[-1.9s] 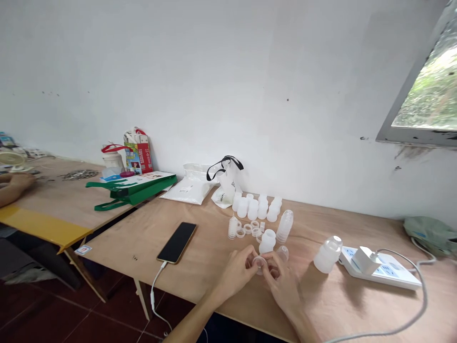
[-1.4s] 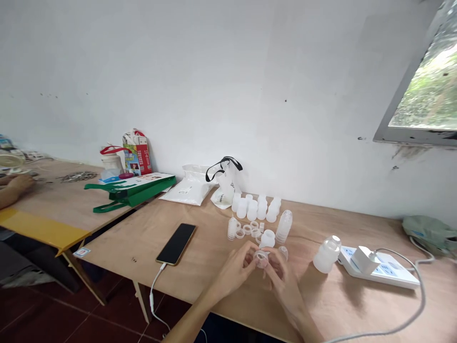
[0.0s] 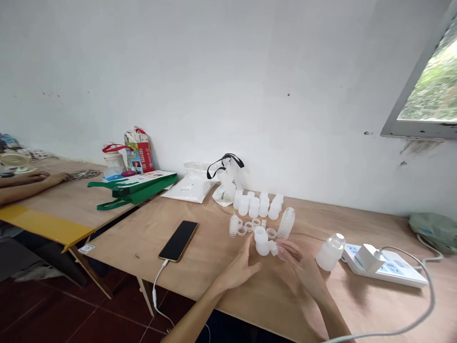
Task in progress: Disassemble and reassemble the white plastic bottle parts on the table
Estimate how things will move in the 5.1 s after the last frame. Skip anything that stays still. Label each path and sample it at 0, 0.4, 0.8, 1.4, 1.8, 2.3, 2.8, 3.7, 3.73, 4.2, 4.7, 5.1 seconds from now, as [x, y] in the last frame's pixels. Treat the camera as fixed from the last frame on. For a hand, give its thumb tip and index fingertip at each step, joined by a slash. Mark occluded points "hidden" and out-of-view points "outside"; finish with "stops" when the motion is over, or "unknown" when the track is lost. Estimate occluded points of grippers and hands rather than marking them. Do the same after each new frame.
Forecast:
white plastic bottle body: [261, 241] [261, 241] [255, 251] [255, 253] [252, 254] [252, 259] [251, 258] [251, 257] [251, 256] [252, 257] [254, 259] [244, 245]
white collar ring with teat: [273, 249] [266, 258] [262, 267] [274, 253] [273, 256] [273, 262] [270, 260] [270, 259] [270, 258] [272, 259] [272, 257] [259, 245]
left hand: [261, 266]/[256, 231] [260, 266]/[259, 233] [264, 266]/[261, 245] [266, 265]/[264, 243] [264, 264]/[262, 248] [265, 272]/[263, 250] [262, 271]/[262, 249] [265, 269]/[263, 250] [265, 268]/[263, 250] [264, 268]/[262, 249] [265, 275]/[263, 250] [252, 253]/[249, 238]
right hand: [280, 248]/[275, 241] [270, 257]/[265, 252] [268, 263]/[262, 260] [282, 255]/[278, 248] [282, 260]/[283, 258] [279, 252]/[282, 271] [277, 255]/[280, 270] [276, 254]/[280, 272] [276, 254]/[279, 271] [272, 265]/[269, 248] [271, 263]/[268, 249] [285, 246]/[281, 240]

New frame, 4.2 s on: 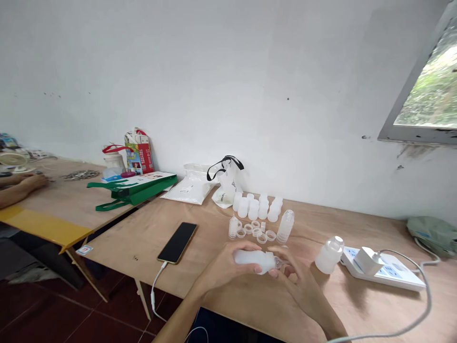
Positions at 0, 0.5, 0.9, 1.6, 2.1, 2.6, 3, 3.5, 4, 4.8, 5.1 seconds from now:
white plastic bottle body: [251, 259] [254, 262] [243, 247] [242, 249] [247, 255] [245, 253] [248, 262] [296, 270] [340, 278] [349, 269] [345, 264]
white collar ring with teat: [271, 261] [271, 259] [258, 247] [260, 250] [265, 259] [264, 258] [264, 268] [312, 267] [352, 266] [358, 258] [352, 255]
clear dome cap: [283, 251] [283, 253] [282, 254] [281, 247] [272, 259] [272, 261] [270, 272] [320, 265] [360, 259] [365, 254] [357, 250]
left hand: [263, 270]/[261, 252] [264, 277]/[263, 253] [251, 255]/[248, 241] [252, 262]/[249, 242] [259, 270]/[253, 248] [262, 269]/[255, 248] [258, 258]/[256, 251] [260, 275]/[261, 262] [259, 276]/[263, 265] stops
right hand: [271, 267]/[268, 250] [271, 265]/[267, 251] [284, 249]/[280, 243] [286, 251]/[284, 243] [270, 266]/[276, 260] [272, 264]/[275, 257] [270, 266]/[269, 268] unknown

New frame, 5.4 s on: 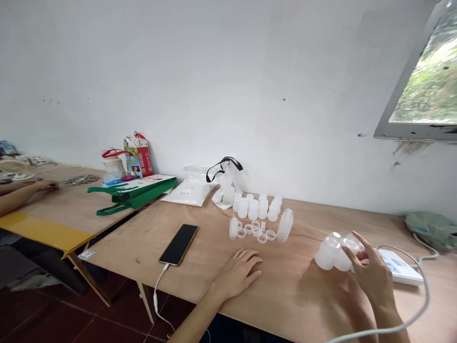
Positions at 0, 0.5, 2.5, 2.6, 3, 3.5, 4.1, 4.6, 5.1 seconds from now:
white plastic bottle body: [343, 259] [341, 256] [349, 266] stops
white collar ring with teat: [349, 249] [347, 245] [358, 256] stops
clear dome cap: [353, 243] [349, 239] [364, 251] stops
left hand: [261, 274]/[265, 264] [261, 274]/[265, 264] [261, 274]/[265, 264] [261, 274]/[265, 264] [252, 266]/[262, 260] [252, 264]/[259, 256] stops

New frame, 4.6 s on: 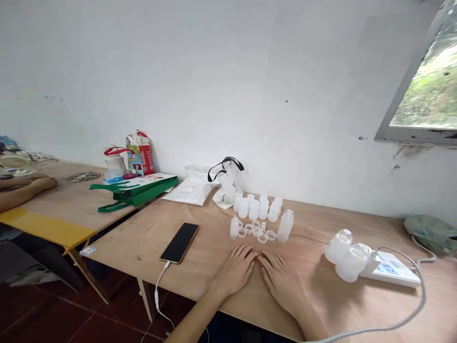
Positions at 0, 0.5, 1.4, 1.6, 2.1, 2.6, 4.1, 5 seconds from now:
clear silicone teat: hidden hidden [233, 222] [235, 222] [253, 243] [257, 260] [258, 268] [256, 265]
left hand: [253, 263]/[260, 256] [252, 263]/[257, 256] [244, 236]/[241, 222] [246, 235]/[243, 221] [265, 274]/[261, 247] [267, 287]/[267, 264] [243, 261]/[250, 259] [260, 271]/[259, 269]
right hand: [265, 269]/[257, 259] [265, 269]/[257, 258] [264, 268]/[256, 258] [264, 268]/[256, 258] [266, 270]/[256, 258] [269, 266]/[264, 269] [264, 251]/[263, 252] [264, 252]/[264, 253]

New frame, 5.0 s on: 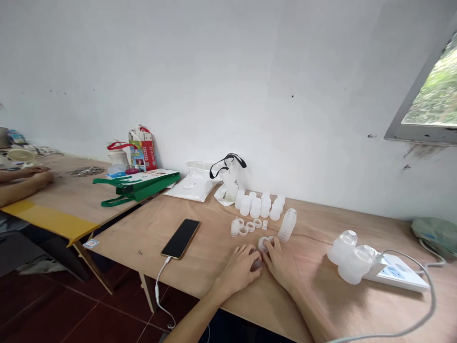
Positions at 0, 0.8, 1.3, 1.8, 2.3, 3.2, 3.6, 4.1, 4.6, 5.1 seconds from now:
white collar ring: [263, 244] [250, 247] stops
white plastic bottle body: [256, 209] [256, 209] [256, 209] [256, 209] [253, 210] [267, 241] [264, 242] [263, 240] stops
white plastic bottle body: [266, 208] [266, 208] [266, 208] [266, 208] [268, 224] [275, 265] [274, 264] [272, 261] [267, 259] [268, 256]
left hand: [260, 270]/[259, 267] [244, 275]/[255, 248] [256, 276]/[260, 263] stops
right hand: [265, 250]/[264, 251] [253, 269]/[251, 266] [292, 199]/[288, 201] [266, 200]/[265, 196] [253, 211]/[256, 206] [270, 252]/[277, 256] [267, 253]/[270, 255] [266, 250]/[268, 253] [267, 249]/[267, 252] [286, 225]/[298, 211]

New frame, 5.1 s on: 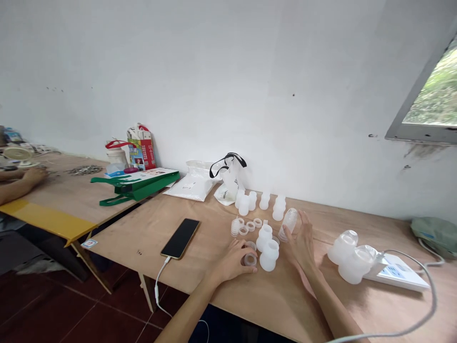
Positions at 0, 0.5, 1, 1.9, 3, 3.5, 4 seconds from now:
clear dome cap: [291, 215] [301, 217] [288, 250] hidden [284, 266] stops
clear dome cap: hidden [296, 221] [285, 251] [279, 239] [280, 247] stops
left hand: [257, 273]/[258, 261] [257, 273]/[258, 261] [257, 274]/[258, 261] [256, 273]/[258, 261] [257, 274]/[258, 262] [257, 273]/[258, 261] [257, 275]/[258, 249]
right hand: [287, 225]/[299, 211] [293, 223]/[305, 214] [285, 255]/[293, 244] [277, 244]/[277, 232] [295, 255]/[297, 255] [278, 232]/[279, 225] [295, 260]/[292, 245]

